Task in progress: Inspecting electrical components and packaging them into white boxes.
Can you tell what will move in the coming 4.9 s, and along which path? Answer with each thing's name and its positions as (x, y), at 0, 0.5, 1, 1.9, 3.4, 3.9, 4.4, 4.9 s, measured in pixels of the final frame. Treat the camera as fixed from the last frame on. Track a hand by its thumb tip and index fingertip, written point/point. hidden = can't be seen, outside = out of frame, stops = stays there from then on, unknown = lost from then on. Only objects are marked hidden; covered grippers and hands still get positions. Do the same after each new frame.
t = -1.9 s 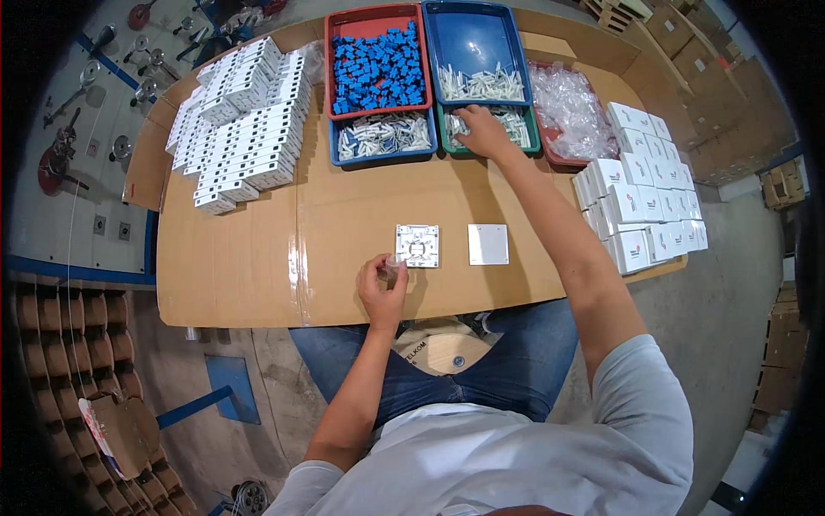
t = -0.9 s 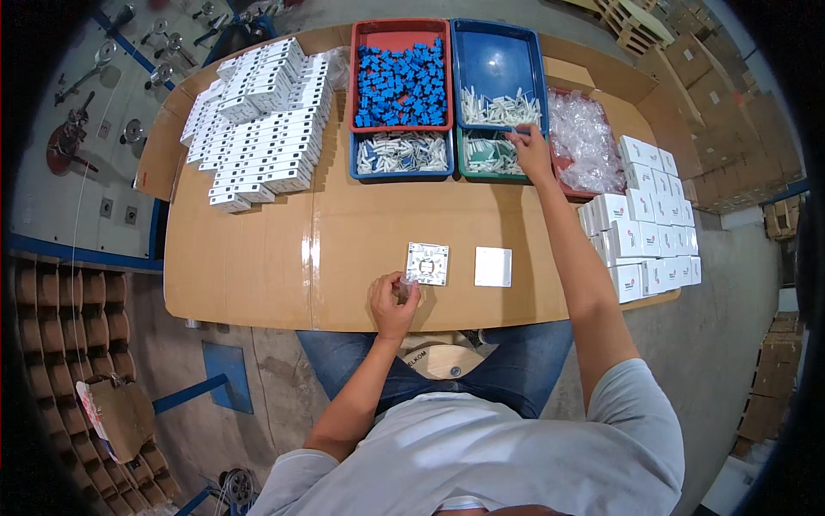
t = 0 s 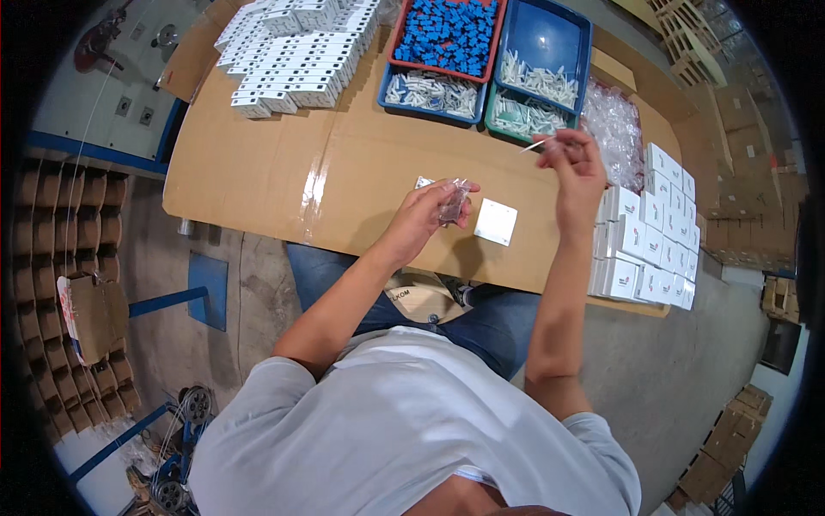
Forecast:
small clear plastic bag: (452, 203) (459, 216) (452, 212) (449, 208) (427, 183) (458, 189) (449, 189) (434, 183)
thin white stick-shaped part: (536, 144) (479, 188) hidden hidden hidden hidden hidden hidden
small white wall plug: hidden hidden hidden hidden hidden (487, 169) (457, 176) hidden
left hand: (447, 183)/(472, 188) (455, 194)/(483, 205) (446, 188)/(474, 205) (439, 193)/(461, 209) (410, 168)/(446, 178) (446, 175)/(475, 187) (435, 177)/(460, 187) (423, 172)/(452, 180)
right hand: (549, 142)/(554, 131) (494, 179)/(499, 169) (470, 195)/(469, 194) (476, 178)/(474, 180) (525, 117)/(522, 107) (499, 163)/(499, 160) (465, 172)/(466, 169) (452, 175)/(453, 174)

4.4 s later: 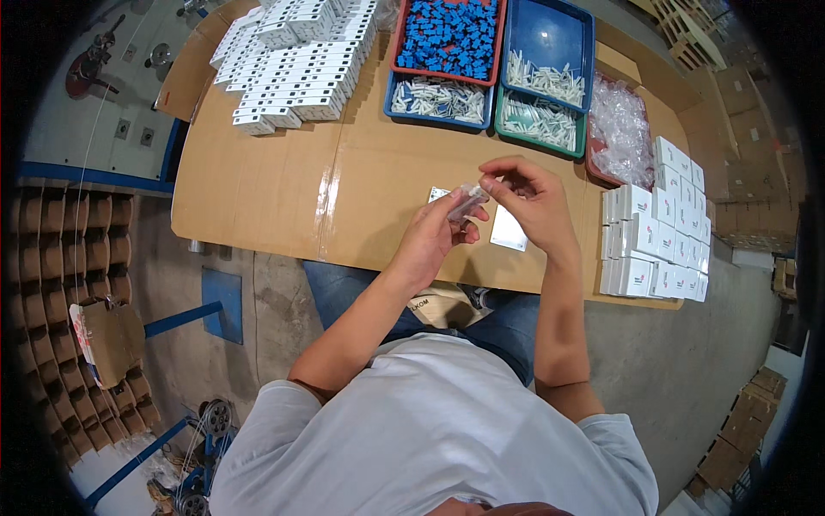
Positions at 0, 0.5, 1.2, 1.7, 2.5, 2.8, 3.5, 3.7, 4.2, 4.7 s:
small clear plastic bag: (469, 201) (454, 196) (451, 205) (446, 219) (438, 231) (427, 216) (450, 191) (452, 195) (451, 196) (450, 185)
left hand: (454, 190)/(480, 199) (442, 185)/(471, 192) (464, 217)/(459, 187) (459, 226)/(452, 202) (449, 238)/(445, 212) (434, 213)/(436, 200) (431, 165)/(485, 176) (435, 172)/(483, 180) (433, 172)/(474, 180) (432, 174)/(477, 183)
right hand: (485, 184)/(485, 181) (472, 188)/(472, 187) (464, 207)/(479, 202) (550, 118)/(550, 112) (560, 84)/(562, 82) (575, 65)/(574, 63) (504, 153)/(503, 135) (493, 161)/(489, 143) (475, 172)/(470, 167) (469, 176)/(468, 169)

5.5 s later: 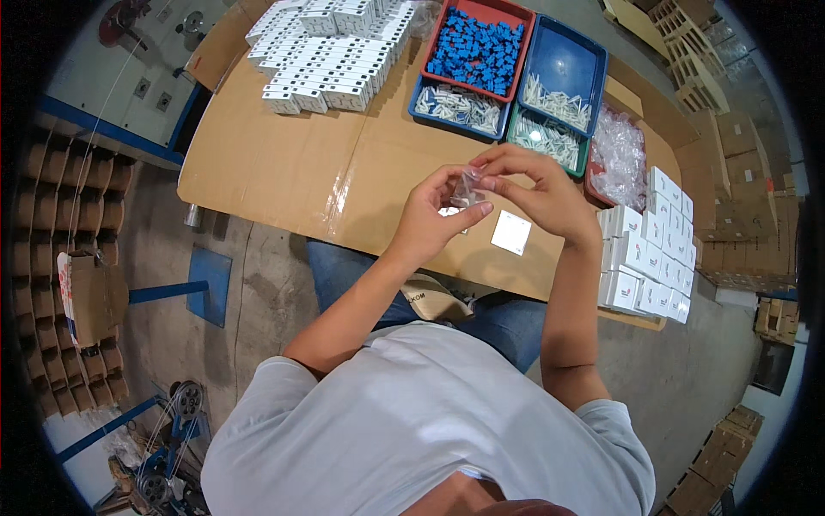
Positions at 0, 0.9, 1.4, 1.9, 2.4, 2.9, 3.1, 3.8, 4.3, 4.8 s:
small clear plastic bag: (468, 188) (430, 227) (407, 215) (416, 189) (437, 185) (462, 185) (472, 190) (489, 195) (490, 199) (466, 214)
small thin screw-like part: hidden hidden hidden hidden (473, 143) (470, 169) hidden hidden hidden hidden
left hand: (484, 206)/(481, 178) (432, 224)/(438, 221) (399, 210)/(413, 205) (391, 179)/(419, 175) (424, 174)/(439, 172) (454, 178)/(464, 177) (463, 181)/(472, 181) (485, 186)/(491, 187) (482, 179)/(498, 188) (475, 212)/(478, 211)
right hand: (487, 184)/(482, 177) (489, 132)/(485, 128) (477, 120)/(475, 118) (483, 103)/(483, 100) (481, 141)/(482, 137) (478, 164)/(478, 160) (486, 169)/(487, 163) (507, 186)/(506, 180) (508, 197)/(507, 191) (531, 162)/(532, 160)

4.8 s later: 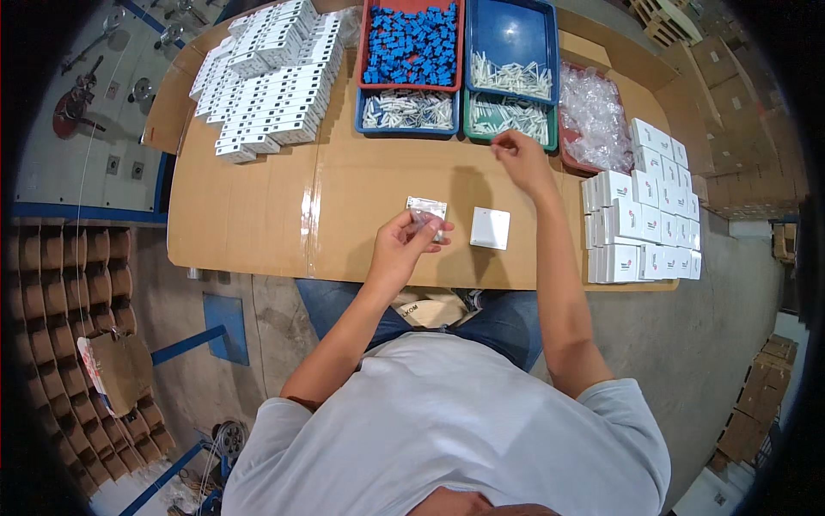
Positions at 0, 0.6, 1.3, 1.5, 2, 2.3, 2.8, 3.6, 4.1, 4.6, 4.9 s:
small clear plastic bag: (428, 226) (425, 238) (421, 204) (426, 211) (426, 211) (430, 214) (432, 204) (423, 201) (424, 193) (426, 197) (431, 192)
small white wall plug: hidden hidden (460, 157) (437, 175) (427, 198) hidden hidden hidden hidden hidden hidden
left hand: (436, 222)/(441, 219) (424, 228)/(439, 231) (407, 191)/(430, 190) (417, 198)/(436, 196) (416, 199)/(434, 198) (418, 202)/(440, 201) (428, 207)/(433, 199) (421, 206)/(422, 192) (417, 207)/(418, 188) (419, 209)/(416, 192) (418, 207)/(418, 203)
right hand: (495, 147)/(496, 144) (490, 125)/(488, 117) (469, 149)/(468, 142) (445, 167)/(445, 160) (435, 196)/(434, 191) (438, 210)/(436, 204) (438, 192)/(433, 188) (439, 203)/(434, 193) (441, 208)/(432, 188) (434, 215)/(430, 196) (438, 209)/(435, 194)

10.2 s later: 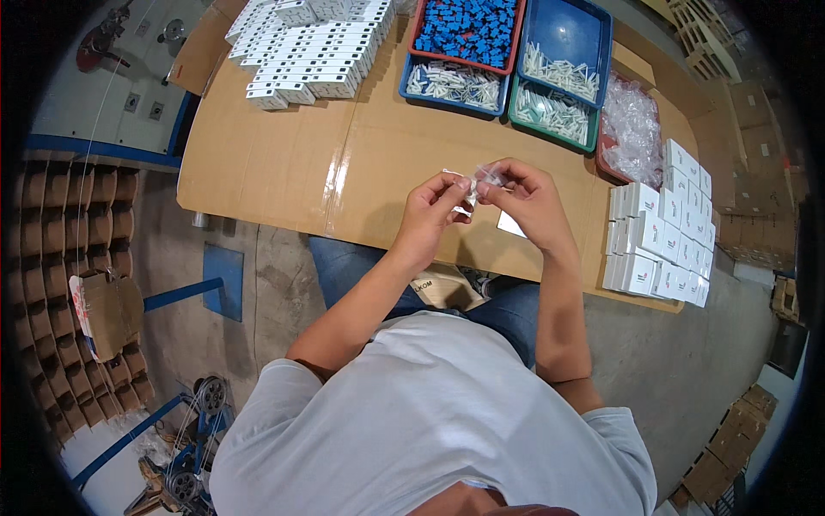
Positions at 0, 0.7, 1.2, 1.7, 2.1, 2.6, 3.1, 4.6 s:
right hand: (484, 188)/(479, 177) (495, 175)/(482, 160) (493, 178)/(481, 158) (487, 180)/(484, 171) (492, 177)/(490, 170) (493, 180)/(493, 174) (483, 202)/(487, 192) (485, 188)/(481, 183)

